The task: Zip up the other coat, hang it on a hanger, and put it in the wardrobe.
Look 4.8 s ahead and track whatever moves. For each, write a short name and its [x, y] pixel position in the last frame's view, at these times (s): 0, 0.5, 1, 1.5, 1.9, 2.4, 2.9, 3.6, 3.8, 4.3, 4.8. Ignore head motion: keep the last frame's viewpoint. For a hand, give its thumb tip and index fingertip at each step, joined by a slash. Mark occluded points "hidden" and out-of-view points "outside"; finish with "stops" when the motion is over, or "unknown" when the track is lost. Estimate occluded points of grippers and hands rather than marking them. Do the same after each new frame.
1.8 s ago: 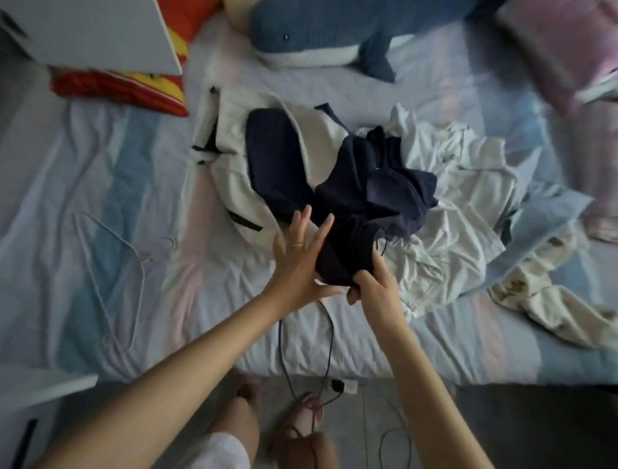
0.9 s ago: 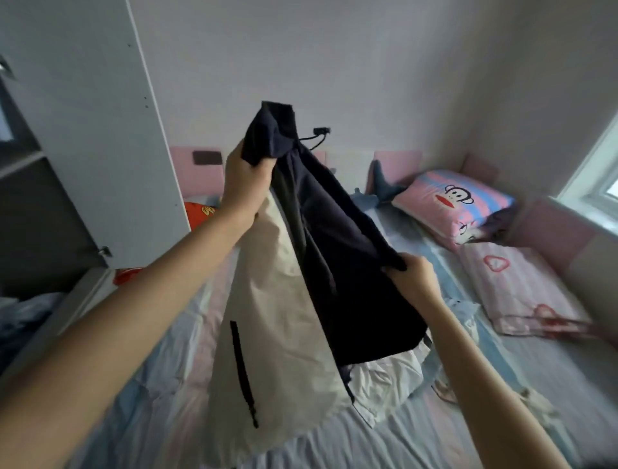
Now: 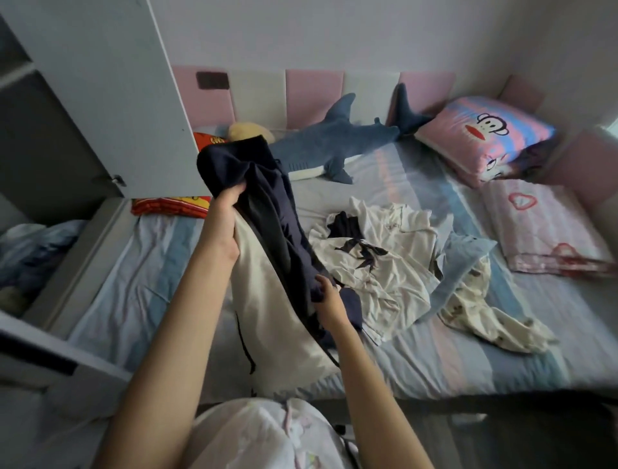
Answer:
navy and cream hooded jacket: [285, 276] [263, 274] [238, 260] [251, 201] [266, 251] [270, 258] [269, 264] [274, 266] stops
left hand: [249, 183]/[261, 184] [178, 181]/[173, 182] [155, 128]/[150, 141] [203, 93]/[174, 56] [250, 294]/[247, 286] [228, 312]/[227, 317] [244, 315]/[240, 319] [279, 314]/[278, 310] [280, 314]/[277, 311] [281, 312]/[277, 312] [281, 312]/[275, 305]
right hand: [312, 301]/[314, 280] [386, 250]/[393, 240] [330, 220]/[324, 222] [297, 104]/[324, 77] [296, 286]/[306, 275] [291, 330]/[316, 349] [293, 339]/[295, 342] [289, 319]/[286, 316] stops

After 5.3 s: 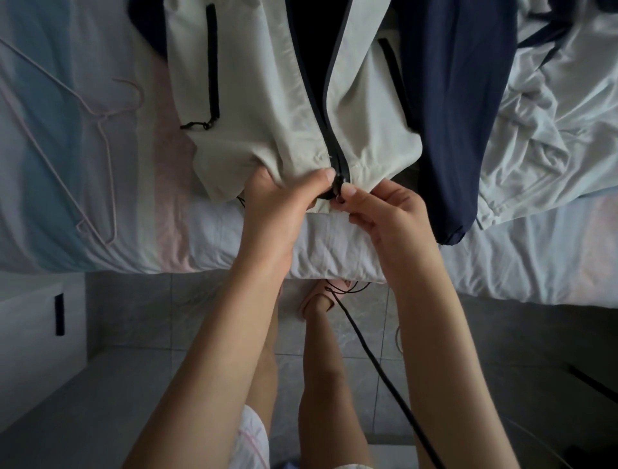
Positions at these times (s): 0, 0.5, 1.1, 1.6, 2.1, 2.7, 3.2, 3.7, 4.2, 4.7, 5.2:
navy and cream hooded jacket: [319, 39] [316, 40] [301, 34] [288, 35] [282, 38] [269, 32] [274, 45] [255, 47] [266, 46] [277, 18] outside
left hand: [330, 171]/[318, 155] [327, 174]/[321, 159] [305, 171]/[300, 164] [289, 178]/[287, 185] [281, 197]/[266, 206] [263, 162]/[269, 169] [252, 200]/[255, 214] [245, 192]/[247, 211] [251, 215]/[251, 231] [244, 186]/[196, 177] [276, 167]/[247, 189]
right hand: [341, 191]/[340, 189] [338, 183]/[337, 181] [311, 165]/[311, 175] [296, 181]/[299, 169] [290, 178]/[285, 172] [287, 155]/[288, 159] [273, 190]/[271, 194] [272, 186]/[269, 190] [282, 122]/[285, 125] [294, 148]/[291, 149] [280, 142]/[286, 143]

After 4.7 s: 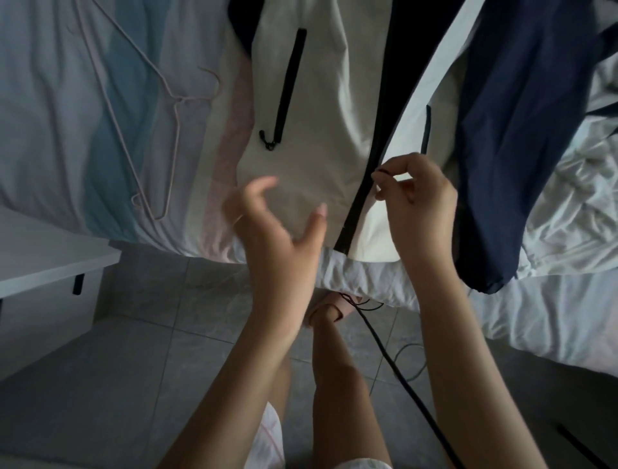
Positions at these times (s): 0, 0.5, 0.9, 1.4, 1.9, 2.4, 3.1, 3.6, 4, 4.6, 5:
navy and cream hooded jacket: [406, 58] [418, 41] [413, 56] [404, 70] [390, 61] [371, 67] [367, 115] [345, 109] [365, 111] [369, 104] [364, 99]
left hand: [334, 204]/[288, 185] [359, 189]/[333, 206] [330, 236]/[301, 252] [375, 172]/[343, 182] [357, 153]/[321, 163] [315, 213]/[284, 230] [326, 220]/[302, 232] [311, 199]/[279, 219] [326, 211]/[285, 222] [358, 130]/[332, 145] [353, 127]/[325, 144]
right hand: [380, 175]/[382, 177] [370, 167]/[374, 169] [375, 153]/[378, 152] [381, 162]/[377, 159] [371, 127]/[377, 132] [352, 123]/[351, 123] [333, 206]/[334, 211] [329, 141]/[333, 153] [398, 78]/[395, 90] [380, 111]/[377, 122] [392, 74]/[392, 96]

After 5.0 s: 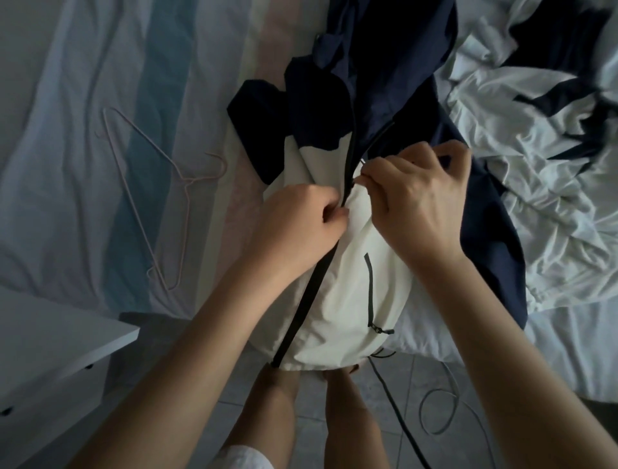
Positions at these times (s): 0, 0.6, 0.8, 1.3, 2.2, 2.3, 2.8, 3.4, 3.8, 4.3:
navy and cream hooded jacket: [350, 184] [359, 191] [348, 204] [335, 253] hidden hidden hidden hidden hidden hidden
left hand: [343, 206]/[320, 225] [339, 248]/[315, 263] [335, 281]/[305, 295] [315, 175]/[267, 167] unknown
right hand: [370, 162]/[373, 177] [382, 156]/[386, 161] [367, 143]/[364, 165] [342, 270]/[333, 241] unknown

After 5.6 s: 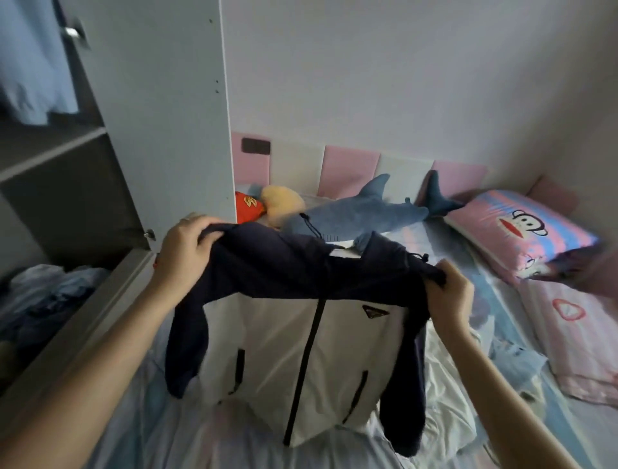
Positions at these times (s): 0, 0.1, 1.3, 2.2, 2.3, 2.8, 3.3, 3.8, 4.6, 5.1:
navy and cream hooded jacket: [311, 334] [315, 331] [304, 349] [303, 357] [300, 360] [295, 385] [294, 379] [294, 379] [294, 361] [298, 379]
left hand: [215, 234]/[221, 226] [214, 223]/[211, 220] [288, 406]/[285, 380] outside/[256, 468] outside outside [267, 397]/[265, 371] [278, 368]/[275, 337] [266, 340]/[245, 317] [264, 341]/[245, 316]
right hand: [427, 282]/[436, 288] [424, 272]/[427, 278] [319, 398]/[322, 366] [372, 445]/[363, 411] [386, 454]/[375, 424] outside [305, 397]/[306, 376] [282, 369]/[281, 352] [288, 312]/[298, 310] [274, 336]/[267, 330]

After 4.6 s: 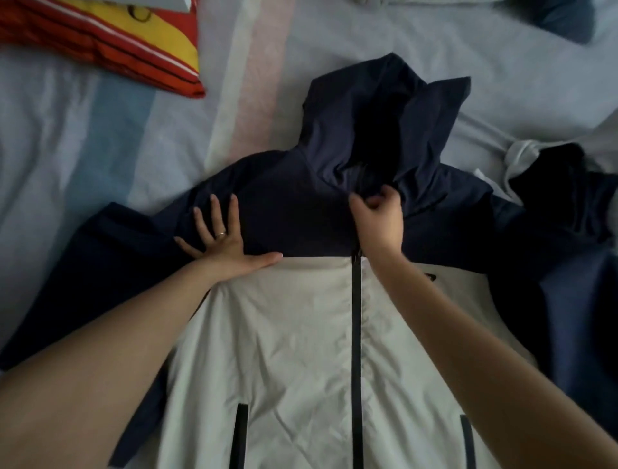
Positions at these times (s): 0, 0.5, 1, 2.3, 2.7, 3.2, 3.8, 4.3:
navy and cream hooded jacket: [355, 319] [362, 350] [362, 350] [362, 350] [362, 350] [362, 350] [362, 350] [341, 328]
pink wire hanger: [59, 443] [59, 443] [59, 443] [285, 251] [363, 365] [334, 407] [414, 288] [403, 283]
left hand: [287, 258]/[234, 195] [285, 255]/[234, 192] [118, 339]/[100, 292] outside [434, 460]/outside [349, 420]/[321, 443] [372, 282]/[384, 280] [302, 196]/[285, 163]
right hand: [347, 195]/[370, 186] [309, 251]/[291, 230] [291, 278]/[293, 231] [337, 364]/[303, 379] [452, 328]/[407, 312] [384, 377]/[404, 381] [465, 291]/[465, 309] [455, 287]/[450, 298]

